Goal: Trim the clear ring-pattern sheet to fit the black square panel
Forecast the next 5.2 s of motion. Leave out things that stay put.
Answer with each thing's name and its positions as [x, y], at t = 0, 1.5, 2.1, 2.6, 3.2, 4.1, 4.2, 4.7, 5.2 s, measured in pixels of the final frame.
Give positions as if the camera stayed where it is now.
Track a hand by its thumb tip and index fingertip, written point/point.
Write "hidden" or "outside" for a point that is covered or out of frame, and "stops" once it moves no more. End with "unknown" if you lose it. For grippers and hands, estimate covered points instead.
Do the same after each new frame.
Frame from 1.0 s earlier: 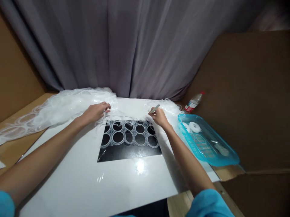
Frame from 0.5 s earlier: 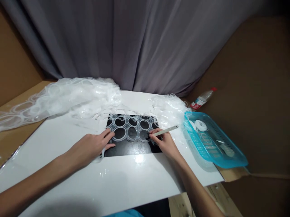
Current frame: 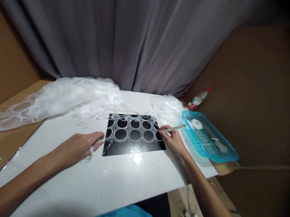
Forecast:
slim grey pen-like tool: [172, 129] [134, 134] [133, 137] [135, 151] [153, 107] [133, 155] [136, 151] [120, 135] [123, 136]
clear ring-pattern sheet: [134, 128] [129, 129] [128, 129] [128, 128] [124, 131] [115, 133] [115, 133] [118, 128] [119, 127]
bunch of thin translucent rings: hidden [110, 189] [111, 191] [111, 189] [112, 188] [97, 188] [97, 185] [104, 200] [104, 201]
right hand: [160, 130]/[160, 131] [121, 140]/[123, 141] [120, 142]/[123, 143] [122, 147]/[120, 150] [141, 103]/[142, 106] [111, 174]/[113, 175] [116, 165]/[118, 165] [107, 142]/[110, 144] [109, 145]/[113, 146]

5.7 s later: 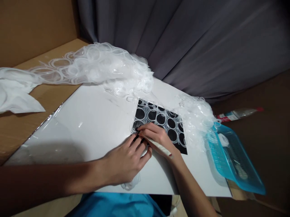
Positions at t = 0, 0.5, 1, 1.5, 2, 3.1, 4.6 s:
slim grey pen-like tool: [156, 145] [184, 98] [190, 118] [204, 138] [158, 113] [157, 118] [177, 131]
bunch of thin translucent rings: [131, 182] [131, 181] [128, 155] [132, 154] [132, 158] [133, 158] [134, 143]
left hand: [139, 159]/[150, 148] [139, 159]/[150, 147] [144, 139]/[147, 129] [143, 138]/[149, 139] [142, 138]/[149, 126] [138, 140]/[148, 127] [142, 128]/[143, 124]
right hand: [142, 135]/[138, 137] [166, 92]/[166, 96] [160, 117]/[164, 122] [161, 136]/[165, 139] [141, 117]/[143, 118] [142, 119]/[143, 121] [150, 135]/[152, 139]

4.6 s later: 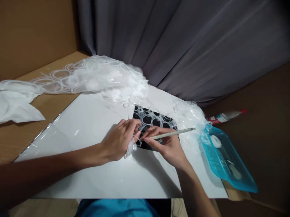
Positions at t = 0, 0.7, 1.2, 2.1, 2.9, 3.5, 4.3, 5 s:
slim grey pen-like tool: [169, 134] [161, 120] [161, 121] [159, 124] [158, 125] [159, 125] [174, 154] [174, 128]
bunch of thin translucent rings: [130, 148] [130, 157] [131, 157] [130, 158] [130, 157] [131, 158] [131, 150] [128, 164]
left hand: [138, 132]/[139, 129] [139, 140]/[146, 131] [139, 140]/[143, 131] [139, 141]/[142, 131] [138, 142]/[143, 131] [138, 142]/[142, 131] [140, 135]/[143, 131] [144, 153]/[151, 146]
right hand: [145, 138]/[147, 142] [147, 122]/[148, 125] [146, 123]/[148, 126] [145, 124]/[147, 127] [145, 125]/[147, 128] [154, 118]/[151, 117] [145, 149]/[146, 152] [159, 126]/[159, 128]

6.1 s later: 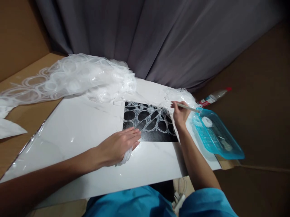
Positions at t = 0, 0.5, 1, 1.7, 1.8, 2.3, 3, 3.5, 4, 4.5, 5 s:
slim grey pen-like tool: [186, 107] [182, 130] [162, 153] [178, 117] [178, 117] [178, 117] [178, 118] [177, 127] [178, 111] [178, 117] [178, 116]
bunch of thin translucent rings: [125, 157] [125, 151] [121, 154] [121, 156] [120, 160] [160, 143] [157, 147] stops
left hand: [138, 142]/[143, 136] [138, 139]/[146, 124] [137, 142]/[145, 137] [134, 143]/[127, 150] [134, 148]/[130, 152] [169, 131]/[166, 135] [166, 134]/[166, 128] [165, 132]/[165, 128] stops
right hand: [174, 100]/[173, 103] [160, 123]/[160, 126] [136, 148]/[137, 153] [163, 118]/[164, 119] [164, 118]/[164, 120] [167, 118]/[167, 121] [167, 120]/[167, 121] [166, 121]/[163, 123] [166, 113]/[166, 114] [166, 119]/[166, 121] [172, 108]/[168, 109]

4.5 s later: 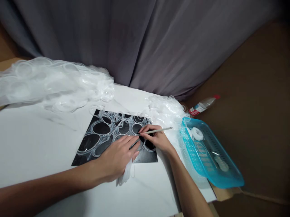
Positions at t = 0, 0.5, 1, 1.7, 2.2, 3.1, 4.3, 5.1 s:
slim grey pen-like tool: [155, 131] [157, 129] [198, 118] [171, 134] [166, 136] [161, 146] [171, 187] [158, 204]
clear ring-pattern sheet: [115, 131] [117, 131] [118, 130] [113, 133] [117, 132] [117, 133] [120, 137] [122, 138]
bunch of thin translucent rings: [126, 173] [126, 173] [125, 168] [121, 173] [124, 179] [125, 180] [118, 173] [112, 132]
left hand: [139, 152]/[142, 143] [138, 151]/[141, 144] [138, 148]/[144, 136] [137, 156]/[144, 155] [138, 162]/[147, 154] [137, 161]/[147, 153] [140, 163]/[144, 161] [125, 126]/[118, 127]
right hand: [140, 134]/[142, 136] [151, 119]/[147, 121] [174, 113]/[173, 116] [152, 134]/[154, 137] [151, 133]/[152, 137] [152, 135]/[149, 135] [142, 170]/[141, 174] [138, 186]/[135, 190]

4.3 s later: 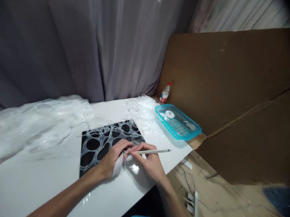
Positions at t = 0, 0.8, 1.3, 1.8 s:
slim grey pen-like tool: [150, 151] [151, 168] [150, 168] [148, 167]
clear ring-pattern sheet: [108, 140] [114, 143] [124, 97] hidden
bunch of thin translucent rings: [118, 165] [103, 143] [123, 74] hidden
left hand: [130, 150]/[134, 149] [113, 133]/[107, 137] [132, 67]/[124, 72] unknown
right hand: [130, 152]/[132, 155] [134, 165]/[134, 169] [135, 167]/[135, 169] [134, 166]/[135, 167]

